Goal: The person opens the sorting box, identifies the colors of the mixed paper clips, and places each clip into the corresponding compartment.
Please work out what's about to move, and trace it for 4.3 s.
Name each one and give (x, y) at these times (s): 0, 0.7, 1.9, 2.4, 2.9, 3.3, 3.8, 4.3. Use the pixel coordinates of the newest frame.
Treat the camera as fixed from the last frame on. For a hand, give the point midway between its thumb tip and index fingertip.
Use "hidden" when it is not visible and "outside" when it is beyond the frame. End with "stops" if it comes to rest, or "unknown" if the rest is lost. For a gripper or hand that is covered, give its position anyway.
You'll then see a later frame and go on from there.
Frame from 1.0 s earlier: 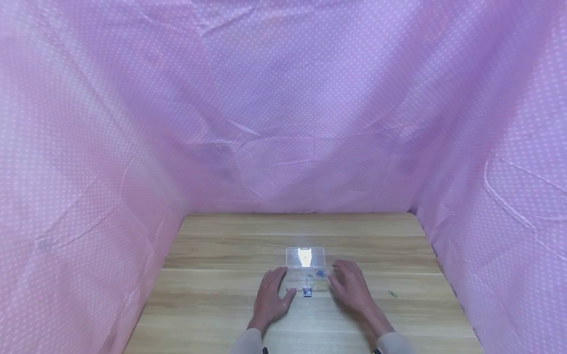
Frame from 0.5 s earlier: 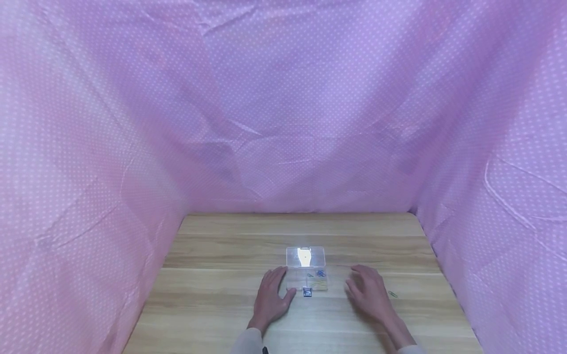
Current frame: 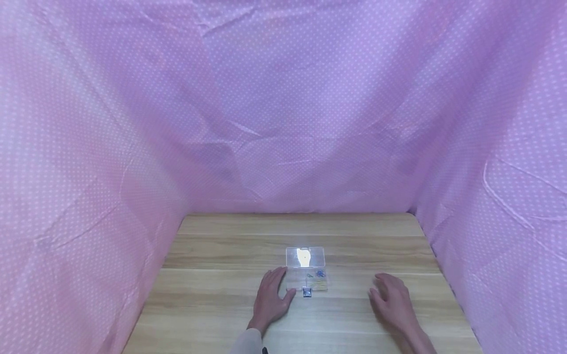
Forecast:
green paper clip: (393, 294) (393, 294) (391, 292) (375, 284) (351, 274) (331, 272) hidden hidden
right hand: (373, 286) (391, 294) (392, 296) (376, 289) (350, 279) (331, 276) (317, 276) (310, 274)

